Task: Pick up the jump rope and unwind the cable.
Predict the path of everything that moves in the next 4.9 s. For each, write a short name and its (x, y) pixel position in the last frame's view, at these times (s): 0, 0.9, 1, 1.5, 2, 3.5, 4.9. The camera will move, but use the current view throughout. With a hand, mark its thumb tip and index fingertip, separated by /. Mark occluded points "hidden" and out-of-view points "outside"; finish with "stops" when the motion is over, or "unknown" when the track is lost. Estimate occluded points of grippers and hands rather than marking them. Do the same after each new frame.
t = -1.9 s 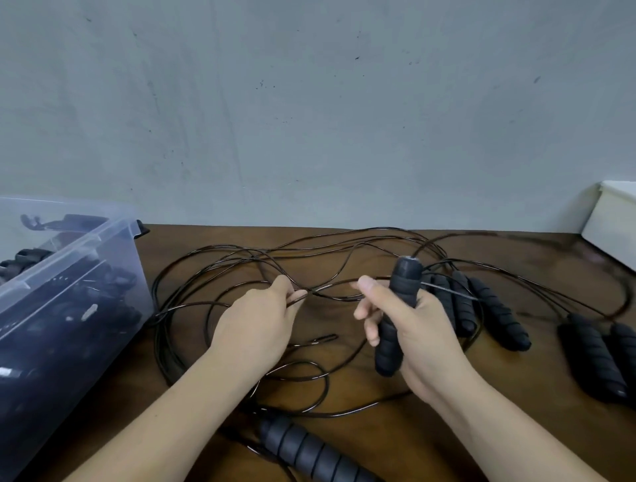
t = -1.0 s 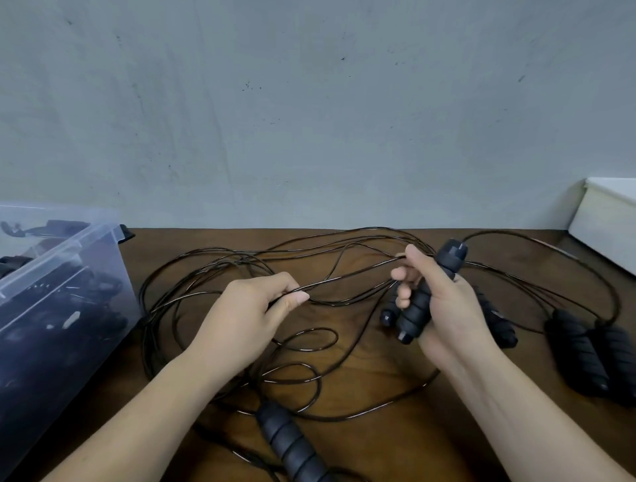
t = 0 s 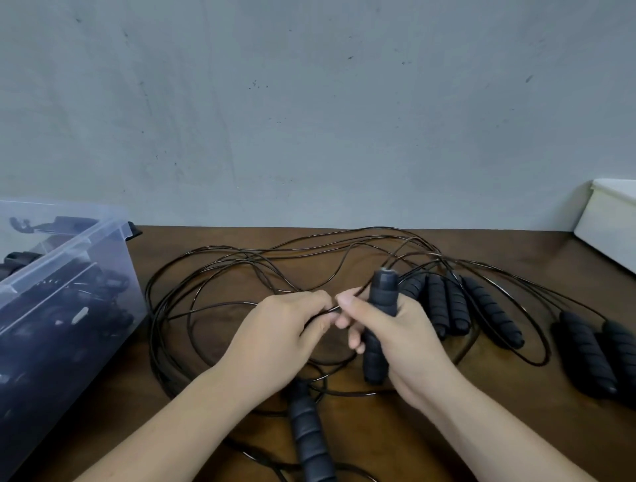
black jump rope with foam handles: (380, 323) (379, 324) (386, 320) (432, 294) (384, 321) (435, 293) (397, 313)
left hand: (332, 316)/(326, 326) (330, 315)/(323, 331) (332, 314)/(333, 323) (315, 294)/(316, 303) (333, 308)/(334, 303) (309, 285)/(282, 310) (334, 313)/(315, 325)
right hand: (348, 301)/(343, 305) (347, 304)/(342, 307) (354, 298)/(350, 304) (410, 256)/(402, 272) (352, 297)/(348, 304) (415, 254)/(408, 258) (366, 285)/(367, 301)

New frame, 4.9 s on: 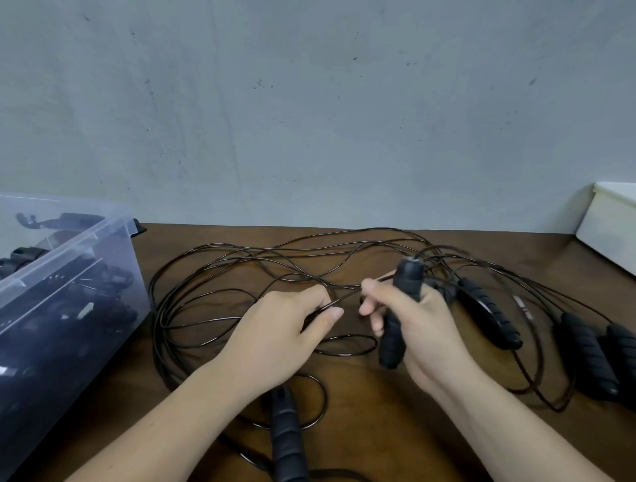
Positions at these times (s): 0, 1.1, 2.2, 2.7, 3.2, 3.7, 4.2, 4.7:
black jump rope with foam handles: (399, 312) (415, 304) (377, 328) (423, 298) (378, 328) (421, 299) (376, 328) (429, 295)
left hand: (337, 311)/(318, 323) (336, 306)/(320, 325) (336, 315)/(323, 336) (336, 312)/(318, 335) (337, 317)/(331, 333) (326, 303)/(314, 316) (335, 310)/(315, 328) (320, 300)/(314, 308)
right hand: (369, 284)/(370, 300) (392, 266)/(389, 275) (342, 306)/(339, 308) (394, 265)/(407, 275) (343, 304)/(345, 311) (392, 267)/(402, 275) (344, 302)/(339, 303) (402, 260)/(417, 277)

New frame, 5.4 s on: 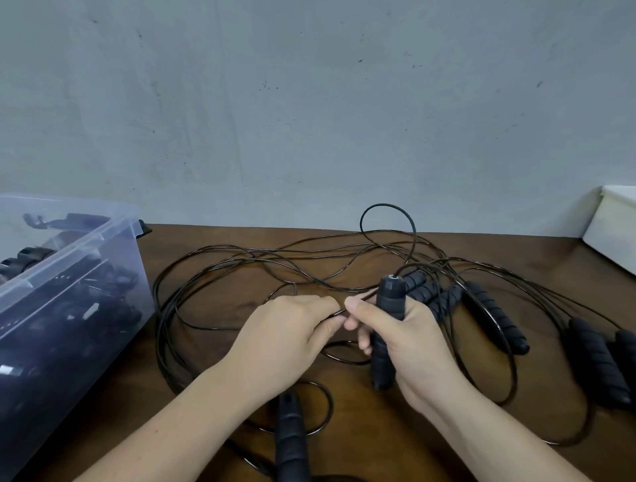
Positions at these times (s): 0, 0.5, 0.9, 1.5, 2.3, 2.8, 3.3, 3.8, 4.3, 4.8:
black jump rope with foam handles: (387, 330) (416, 313) (392, 326) (391, 327) (393, 324) (421, 306) (390, 326) (436, 303) (383, 334) (401, 321)
left hand: (340, 315)/(334, 326) (334, 304)/(333, 311) (337, 308)/(335, 314) (338, 312)/(332, 321) (337, 311)/(332, 320) (338, 322)/(340, 317) (336, 311)/(341, 314) (342, 318)/(339, 320) (341, 322)/(339, 327) (344, 320)/(338, 322)
right hand: (353, 302)/(351, 317) (393, 273)/(384, 277) (359, 299)/(357, 313) (358, 299)/(351, 299) (359, 297)/(358, 302) (394, 274)/(393, 283) (357, 298)/(353, 303) (415, 260)/(411, 272) (348, 309)/(349, 325) (373, 286)/(369, 290)

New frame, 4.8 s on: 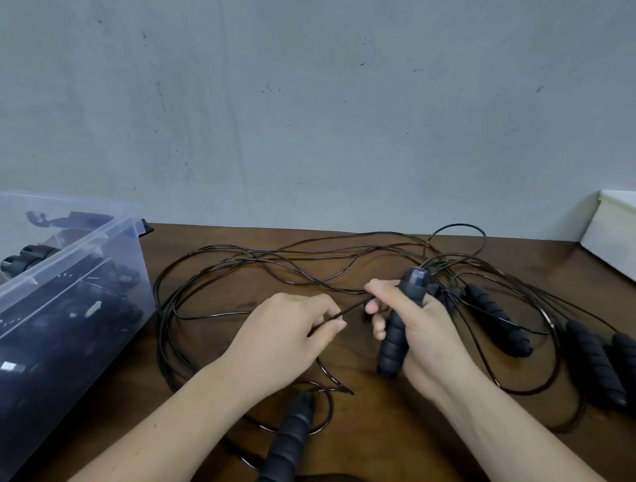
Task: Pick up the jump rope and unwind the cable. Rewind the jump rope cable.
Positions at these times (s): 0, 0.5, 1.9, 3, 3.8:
black jump rope with foam handles: (400, 322) (416, 313) (398, 324) (343, 338) (336, 313)
left hand: (344, 321)/(338, 322) (343, 324)/(340, 323) (349, 334)/(342, 332) (328, 287)/(324, 289) (336, 286)/(307, 266)
right hand: (373, 287)/(369, 291) (389, 281)/(389, 286) (366, 296)/(365, 303) (355, 303)/(341, 310) (324, 357)/(344, 266)

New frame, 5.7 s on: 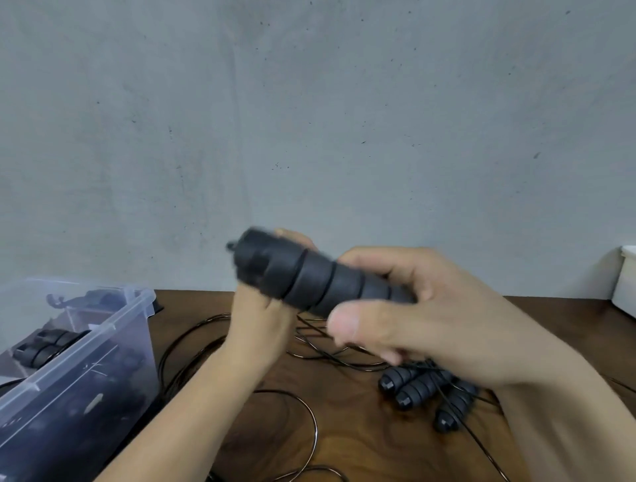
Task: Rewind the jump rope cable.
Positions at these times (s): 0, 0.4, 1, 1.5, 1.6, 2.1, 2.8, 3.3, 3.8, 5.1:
black jump rope with foam handles: (320, 283) (321, 251) (371, 234) (365, 245) (358, 258) (328, 345) (369, 215) (351, 256) (331, 350) (328, 351)
right hand: (324, 327)/(331, 320) (321, 310)/(322, 259) (384, 220)/(370, 215) (357, 261)/(358, 232) (349, 279)/(351, 250) (346, 381)/(320, 327) (374, 221)/(377, 197) (349, 272)/(348, 242) (366, 354)/(328, 336) (357, 354)/(333, 333)

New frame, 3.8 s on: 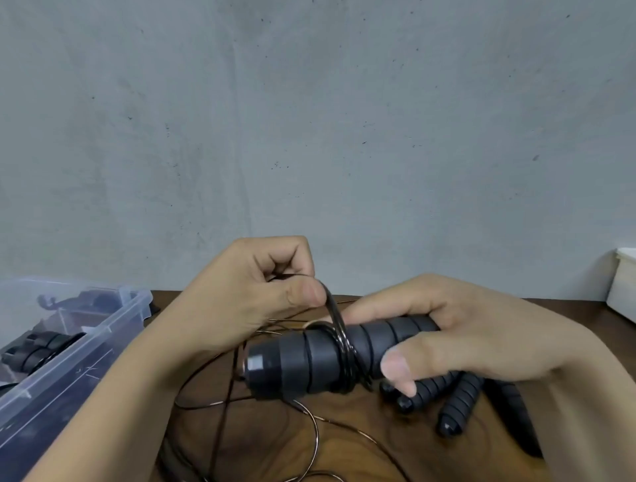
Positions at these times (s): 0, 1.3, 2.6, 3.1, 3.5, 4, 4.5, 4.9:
black jump rope with foam handles: (341, 355) (335, 356) (332, 330) (348, 251) (372, 207) (334, 314) (349, 228) (377, 219)
left hand: (336, 296)/(291, 298) (335, 306)/(295, 295) (331, 312)/(309, 292) (338, 285)/(316, 328) (383, 325)/(370, 328) (309, 261)/(303, 273) (327, 293)/(327, 325) (352, 308)/(339, 321)
right hand: (377, 359)/(339, 341) (365, 358)/(340, 337) (353, 310)/(348, 316) (427, 258)/(396, 258) (401, 219)/(392, 204) (359, 293)/(348, 293) (416, 231)/(394, 228) (395, 229)/(395, 217)

